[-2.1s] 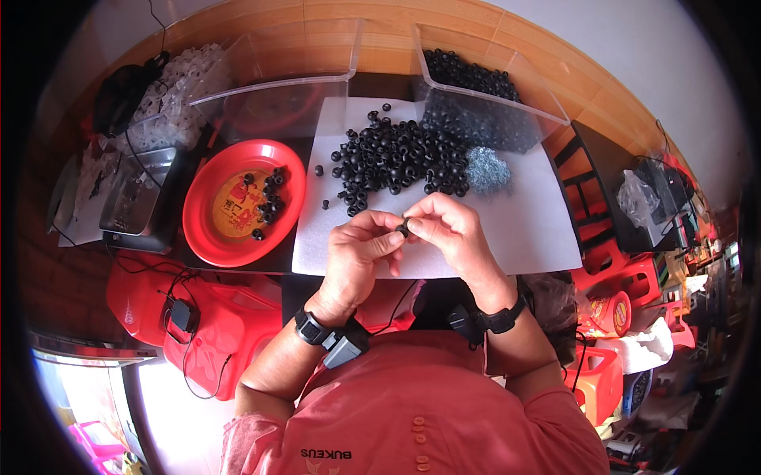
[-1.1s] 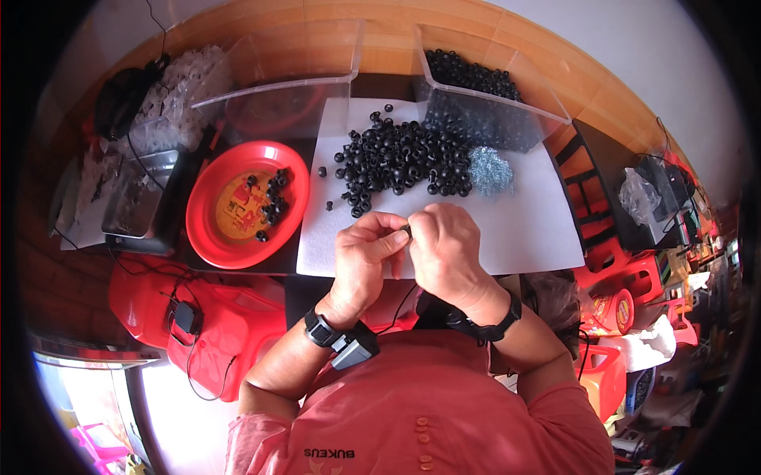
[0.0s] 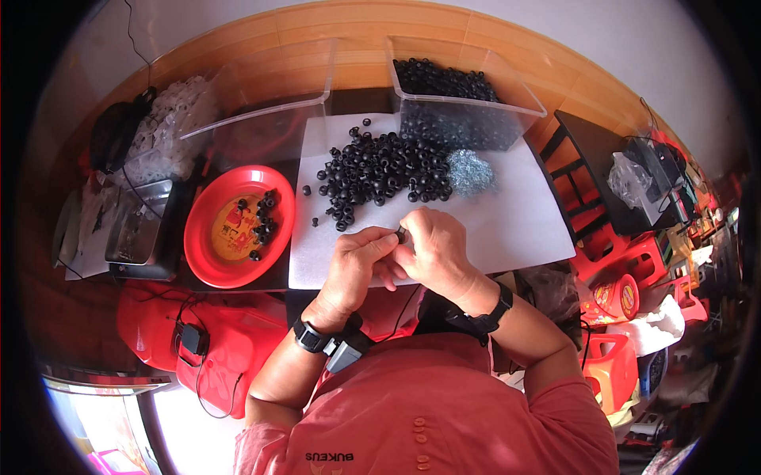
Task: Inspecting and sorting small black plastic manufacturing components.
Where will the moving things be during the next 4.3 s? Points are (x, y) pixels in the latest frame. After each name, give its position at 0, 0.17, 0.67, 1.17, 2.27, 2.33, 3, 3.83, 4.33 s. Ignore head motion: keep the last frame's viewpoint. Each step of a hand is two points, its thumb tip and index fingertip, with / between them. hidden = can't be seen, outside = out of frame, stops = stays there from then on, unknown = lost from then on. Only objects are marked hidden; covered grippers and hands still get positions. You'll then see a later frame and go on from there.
round black plastic bead: hidden hidden hidden hidden (398, 241) (400, 244) (404, 252) (376, 239) (390, 238)
left hand: (392, 234)/(403, 240) (392, 237)/(403, 242) (396, 241)/(406, 246) (272, 215)/(267, 200) (395, 248)/(394, 239) (402, 252)/(399, 241) (406, 263)/(397, 251) (375, 244)/(373, 231) (389, 241)/(393, 228)
right hand: (400, 240)/(410, 229) (397, 244)/(409, 233) (396, 249)/(409, 245) (401, 215)/(408, 208) (403, 250)/(404, 234) (406, 252)/(406, 237) (632, 343)/outside outside (537, 179)/(532, 225)

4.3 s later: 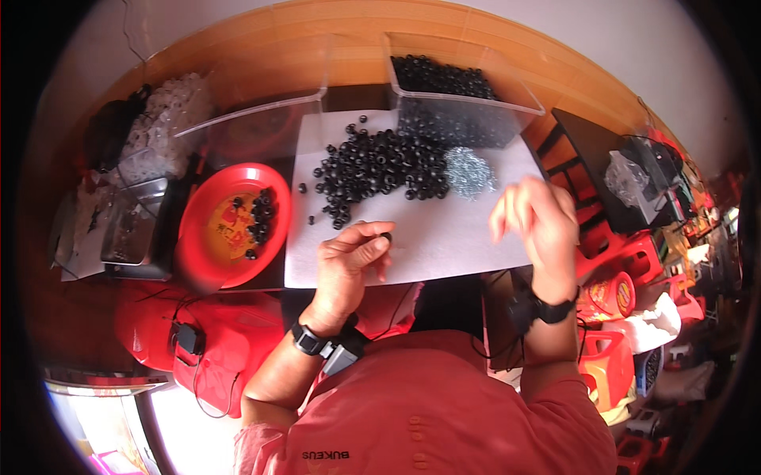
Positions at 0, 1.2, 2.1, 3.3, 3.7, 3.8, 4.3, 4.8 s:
left hand: (384, 241)/(388, 227) (391, 252)/(392, 236) stops
right hand: (533, 179)/(528, 224) (483, 198)/(486, 197) (483, 198)/(486, 196) (475, 198)/(478, 193) (473, 204)/(476, 198) (475, 204)/(476, 199) (471, 205)/(465, 201) (475, 200)/(475, 198)

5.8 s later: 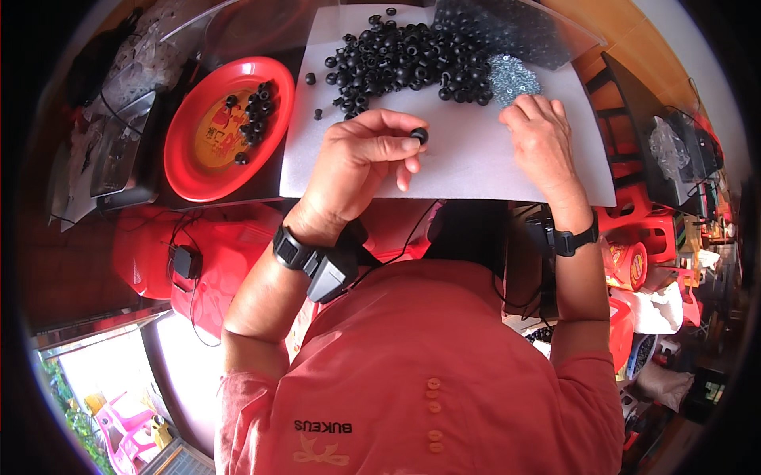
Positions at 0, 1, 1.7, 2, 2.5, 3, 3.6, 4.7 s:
round black plastic bead: (419, 137) (422, 144) (418, 146) (419, 144) (425, 162) (429, 164) (429, 164) (423, 156)
small black plastic insert: hidden hidden hidden hidden hidden hidden (447, 89) (437, 108)
left hand: (413, 140)/(421, 128) (422, 152)/(422, 137) (421, 153)/(418, 140) (422, 150)/(421, 139) (425, 171)/(429, 155) (427, 174)/(431, 157) (430, 172)/(431, 155) (425, 164)/(426, 149)
right hand: (518, 124)/(511, 121) (461, 129)/(461, 114) (426, 148)/(429, 137) (433, 160)/(431, 141) (475, 102)/(479, 100) (459, 90)/(457, 85) (453, 96)/(453, 86) (446, 110)/(439, 103)

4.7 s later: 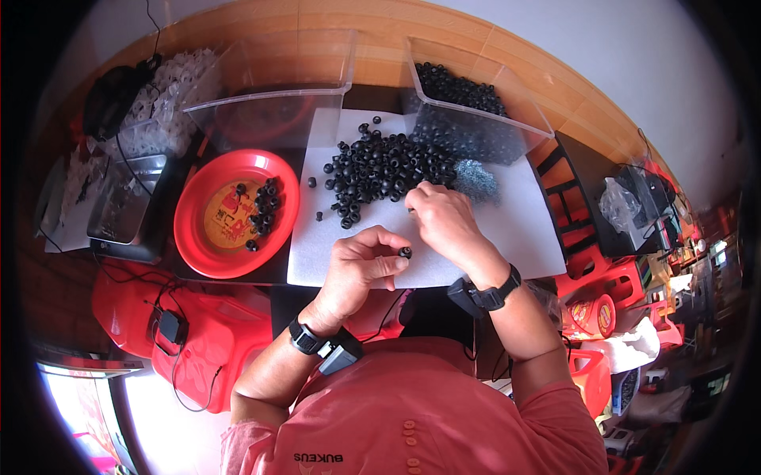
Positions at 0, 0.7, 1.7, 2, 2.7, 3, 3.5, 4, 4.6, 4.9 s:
round black plastic bead: (404, 253) (401, 249) (399, 244) (399, 242) stops
small black plastic insert: (413, 210) (434, 227) hidden hidden hidden hidden hidden hidden hidden hidden
left hand: (405, 260)/(406, 247) (401, 257)/(400, 244) (397, 248)/(399, 236) (398, 246)/(399, 234) (400, 244)/(401, 235) (395, 243)/(401, 234) (395, 241)/(400, 234) (397, 244)/(400, 236) (397, 241)/(399, 235) (395, 237)/(396, 233)
right hand: (420, 212)/(415, 206) (440, 229)/(436, 222) (441, 220)/(443, 216) (423, 223)/(425, 220) (410, 230)/(414, 227) (407, 231)/(411, 228) (411, 232)/(412, 229) (413, 238)/(413, 234) (403, 242)/(409, 236) (403, 242)/(407, 236)

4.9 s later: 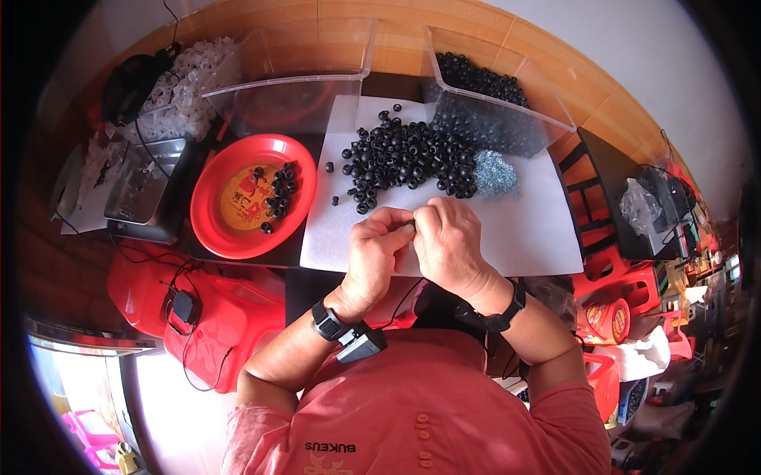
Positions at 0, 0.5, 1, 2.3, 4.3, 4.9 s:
left hand: (411, 226)/(414, 221) (410, 225)/(413, 219) (415, 220)/(424, 230) (327, 193)/(325, 179) (420, 230)/(427, 226) (422, 239)/(422, 229)
right hand: (419, 230)/(423, 225) (414, 238)/(415, 216) (422, 229)/(429, 217) (469, 199)/(470, 191) (424, 240)/(433, 229) (500, 208)/(507, 208)

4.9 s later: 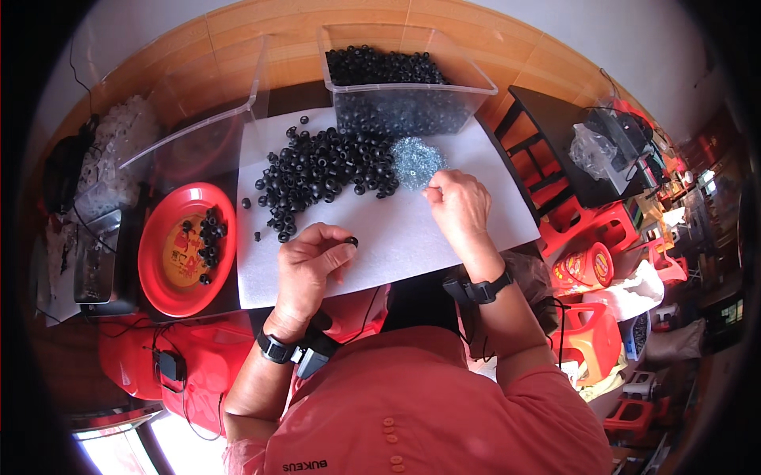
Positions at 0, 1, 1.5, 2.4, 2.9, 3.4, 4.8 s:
round black plastic bead: (351, 242) (350, 234) (343, 233) (353, 243) (351, 242) (346, 238) (337, 227)
small black plastic insert: hidden hidden hidden (389, 189) (387, 202) (381, 211) hidden
left hand: (349, 248)/(347, 238) (347, 239)/(350, 227) (343, 236)/(345, 225) (352, 251)/(352, 238) (352, 249)/(350, 236) (345, 243)/(345, 232) (335, 230)/(339, 219)
right hand: (431, 190)/(439, 188) (373, 224)/(382, 216) (349, 243)/(352, 233) (394, 188)/(391, 184) (395, 200)/(393, 197) (387, 207)/(396, 202) (342, 213)/(345, 208)

